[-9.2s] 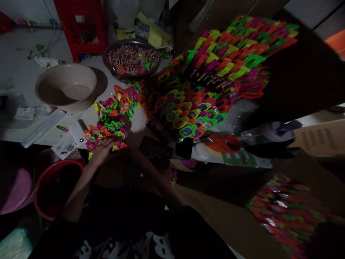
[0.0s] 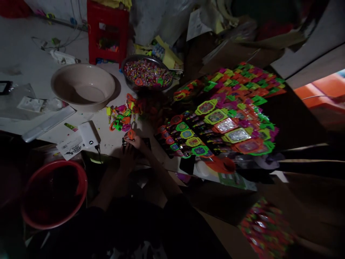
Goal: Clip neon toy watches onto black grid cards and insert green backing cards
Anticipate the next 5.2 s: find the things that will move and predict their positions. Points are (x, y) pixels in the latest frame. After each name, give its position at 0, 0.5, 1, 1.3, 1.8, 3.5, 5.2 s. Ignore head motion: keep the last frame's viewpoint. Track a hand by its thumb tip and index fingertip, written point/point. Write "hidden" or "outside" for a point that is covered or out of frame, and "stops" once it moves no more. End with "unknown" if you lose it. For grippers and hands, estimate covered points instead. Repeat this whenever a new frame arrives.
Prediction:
black grid card: (136, 147) (136, 146) (135, 146) (131, 149) (127, 146) (138, 144) hidden
orange toy watch: (131, 135) (133, 132) (128, 133) (120, 134) (120, 134) (122, 136) hidden
pink toy watch with blue face: hidden hidden hidden hidden (132, 131) (122, 140) hidden
left hand: (138, 155)/(136, 147) (138, 155)/(136, 147) (137, 155)/(134, 146) (132, 156)/(130, 147) (134, 155)/(130, 145) (139, 164)/(138, 157) unknown
right hand: (124, 138)/(125, 140) (126, 138)/(127, 139) (127, 138)/(125, 138) (133, 126)/(126, 123) (131, 136)/(130, 134) (121, 145)/(121, 144) (101, 110)/(105, 106)

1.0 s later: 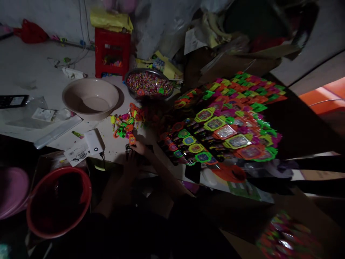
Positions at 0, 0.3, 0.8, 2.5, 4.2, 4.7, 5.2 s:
black grid card: (139, 153) (135, 155) (132, 153) (142, 151) hidden (127, 162) (132, 156)
orange toy watch: (132, 140) (125, 141) (125, 141) (126, 142) hidden (117, 142) (125, 137)
pink toy watch with blue face: hidden hidden (136, 138) (126, 147) hidden (111, 150) (117, 141)
yellow toy watch: hidden hidden hidden hidden (109, 118) (132, 134) (150, 137)
left hand: (141, 162)/(138, 153) (136, 163)/(134, 154) (138, 162)/(134, 151) (144, 171)/(142, 164) unknown
right hand: (131, 145)/(129, 145) (137, 133)/(130, 130) (135, 143)/(134, 141) (126, 152)/(126, 150) (107, 118)/(111, 114) (129, 135)/(129, 135) (149, 139)/(145, 140)

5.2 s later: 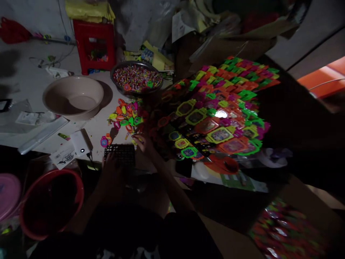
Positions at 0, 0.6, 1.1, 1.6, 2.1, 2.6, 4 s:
yellow toy watch: (135, 135) (129, 154) (121, 145) (118, 145) (114, 144) (112, 141) (112, 147)
left hand: (121, 165)/(119, 158) (130, 176)/(133, 170) (114, 163)/(112, 155) (109, 154)/(104, 146) (109, 146)/(109, 145) (109, 146)/(108, 147) (113, 153)/(109, 149)
right hand: (134, 138)/(131, 139) (131, 147)/(125, 149) (113, 152)/(112, 151) (113, 149)/(113, 148) (111, 148)/(111, 145) (111, 148)/(110, 143) (114, 150)/(115, 149)

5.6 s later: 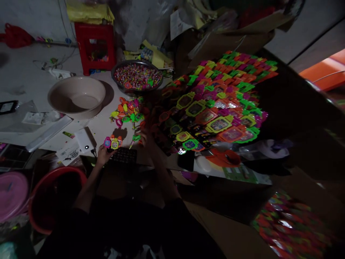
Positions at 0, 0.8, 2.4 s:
green toy watch: (137, 137) (126, 144) (122, 145)
right hand: (142, 136)/(136, 133) (122, 148)/(122, 147) (131, 145)/(133, 145)

